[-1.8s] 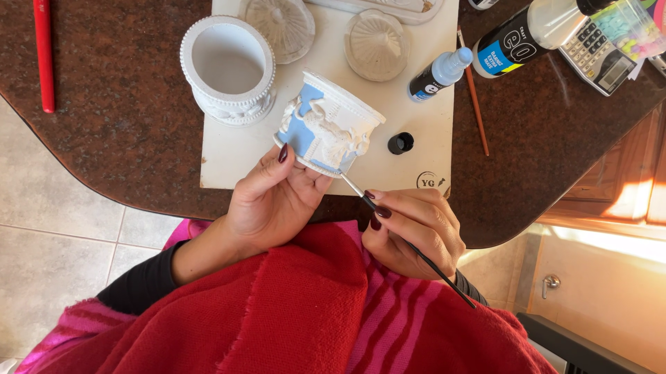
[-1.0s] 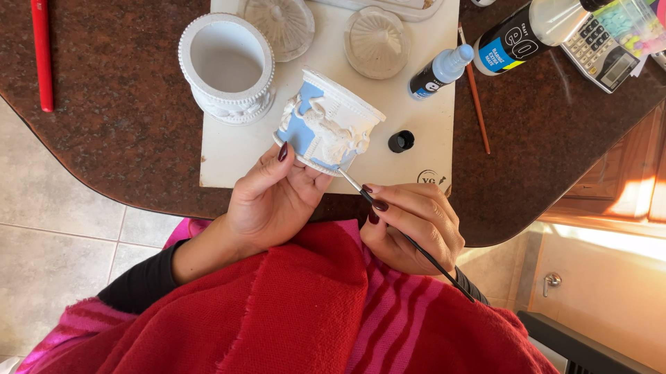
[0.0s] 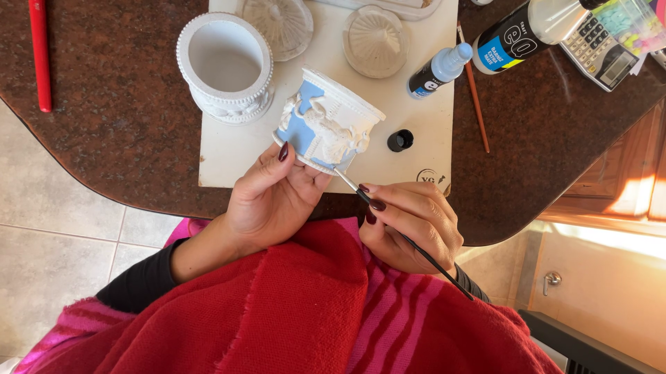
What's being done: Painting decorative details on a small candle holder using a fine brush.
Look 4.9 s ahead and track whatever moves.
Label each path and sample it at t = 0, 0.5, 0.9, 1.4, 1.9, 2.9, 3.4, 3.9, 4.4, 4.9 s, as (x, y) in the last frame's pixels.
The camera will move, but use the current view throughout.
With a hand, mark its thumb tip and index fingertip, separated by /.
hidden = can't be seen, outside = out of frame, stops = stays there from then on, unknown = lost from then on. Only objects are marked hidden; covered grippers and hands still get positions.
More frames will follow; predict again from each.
fine black paintbrush: (404, 235) (409, 235) (412, 232) (412, 230) (414, 230) (413, 157) (401, 137) (526, 120) (472, 132) (468, 137)
left hand: (287, 147)/(324, 122) (285, 148)/(323, 126) (282, 148)/(317, 124) (283, 148)/(319, 127) (282, 147)/(318, 125) (292, 160)/(322, 129) (278, 127)/(334, 103) (223, 137)/(316, 105) (238, 148)/(322, 123) (259, 168)/(323, 131)
right hand: (371, 200)/(381, 204) (377, 199)/(389, 205) (380, 196)/(393, 202) (383, 191)/(394, 199) (384, 192)/(395, 198) (335, 175)/(410, 86) (343, 163)/(382, 111) (480, 153)/(516, 110) (438, 125)/(430, 128) (454, 130)/(440, 130)

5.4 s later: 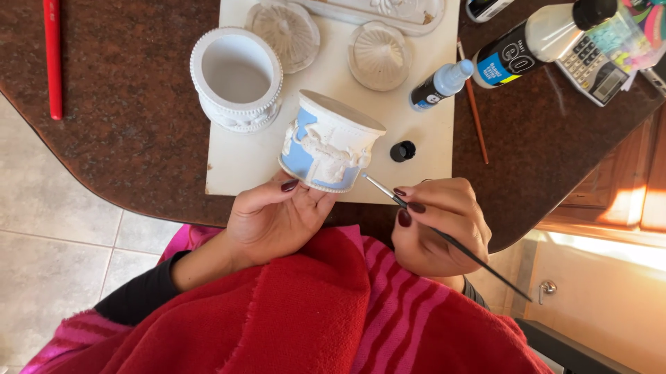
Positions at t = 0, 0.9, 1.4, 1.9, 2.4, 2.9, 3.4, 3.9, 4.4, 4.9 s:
fine black paintbrush: (445, 236) (425, 230) (424, 230) (422, 230) (422, 230) (423, 230) (426, 234) (423, 232) (423, 233) (425, 237)
right hand: (404, 200)/(420, 206) (391, 195)/(399, 204) stops

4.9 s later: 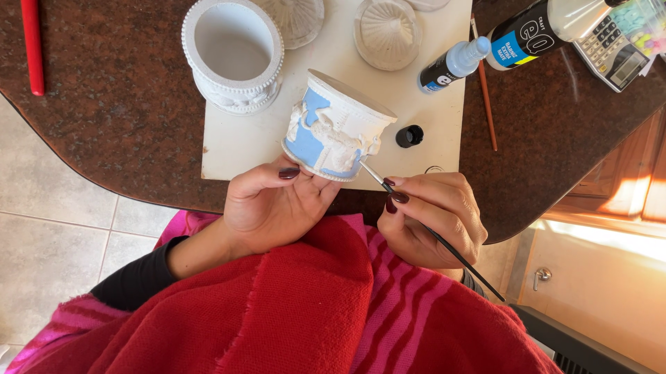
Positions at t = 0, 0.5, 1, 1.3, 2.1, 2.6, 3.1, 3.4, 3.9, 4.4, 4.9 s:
left hand: (289, 171)/(338, 128) (285, 171)/(337, 130) (284, 172)/(327, 137) (284, 171)/(328, 137) (284, 170)/(327, 137) (284, 170)/(328, 134) (283, 171)/(335, 131) (282, 171)/(332, 134) (280, 170)/(306, 149) (282, 168)/(329, 131) (283, 169)/(329, 132)

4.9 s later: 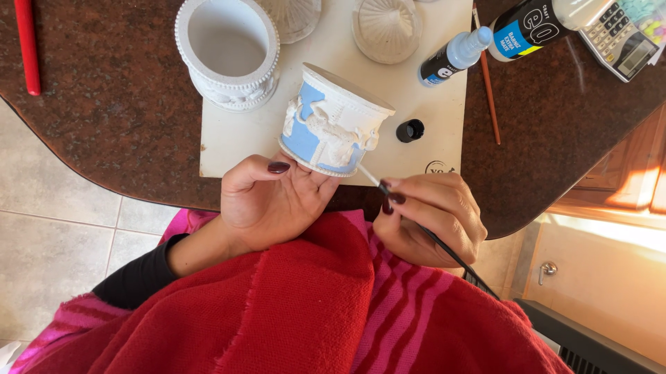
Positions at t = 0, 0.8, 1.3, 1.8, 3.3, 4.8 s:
blue and white embossed candle holder: (333, 121) (334, 122) (334, 123) (335, 123) (336, 123) (320, 104)
fine black paintbrush: (428, 231) (427, 227) (429, 221) (431, 219) (436, 223) (476, 121)
left hand: (278, 166)/(325, 128) (277, 168)/(328, 129) (279, 169)/(338, 126) (280, 170)/(338, 126) (276, 165)/(337, 124) (277, 165)/(315, 115)
right hand: (392, 190)/(404, 196) (396, 192)/(409, 198) (395, 182)/(404, 191) (392, 181)/(404, 188) (395, 183)/(407, 189) (419, 153)/(475, 85)

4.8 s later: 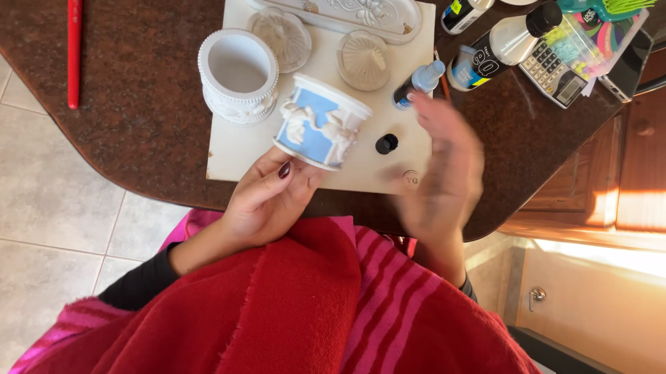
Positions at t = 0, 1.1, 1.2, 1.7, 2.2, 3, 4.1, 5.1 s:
blue and white embossed candle holder: (322, 123) (323, 134) (324, 135) (332, 140) stops
fine black paintbrush: (447, 135) (466, 171) (438, 203) (414, 223) (407, 227) (407, 228) (406, 226) (412, 227)
left hand: (285, 172)/(317, 133) (293, 168)/(316, 145) (295, 168)/(316, 143) (293, 160)/(325, 152) (294, 159)/(329, 153) (294, 162)/(325, 154) (295, 163)/(325, 153) (297, 168)/(325, 151)
right hand: (404, 162)/(445, 108) (468, 166)/(459, 162) (444, 189)/(445, 184) (378, 193)/(383, 194) (371, 197)/(378, 197) (369, 198)/(375, 198) (368, 199)/(373, 198) (374, 195)/(382, 195)

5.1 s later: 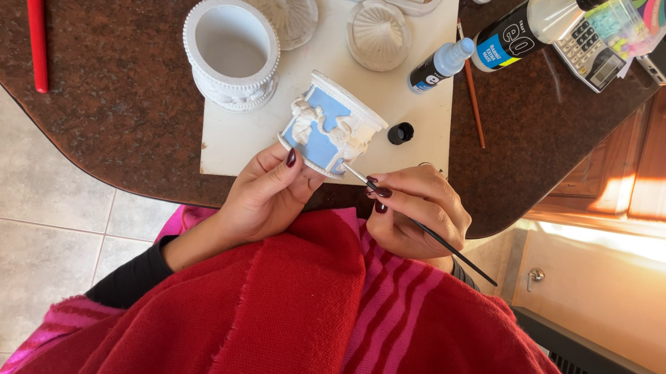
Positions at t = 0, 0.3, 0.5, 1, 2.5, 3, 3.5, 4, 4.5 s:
blue and white embossed candle holder: (331, 125) (329, 125) (327, 123) (336, 145) (314, 128) stops
fine black paintbrush: (419, 224) (416, 227) (460, 219) (402, 150) (429, 202) (422, 197) (424, 185) (425, 185) (423, 192)
left hand: (294, 157)/(324, 139) (293, 159)/(321, 142) (288, 158)/(317, 138) (282, 196)/(322, 170) (326, 165)/(282, 130) stops
right hand: (377, 188)/(386, 190) (376, 189)/(385, 192) (422, 185)/(432, 182) (347, 182)/(391, 128) (408, 188)/(400, 180) (404, 183)/(397, 178) (407, 174)/(398, 170) (407, 175)/(397, 171) (405, 179)/(394, 177)

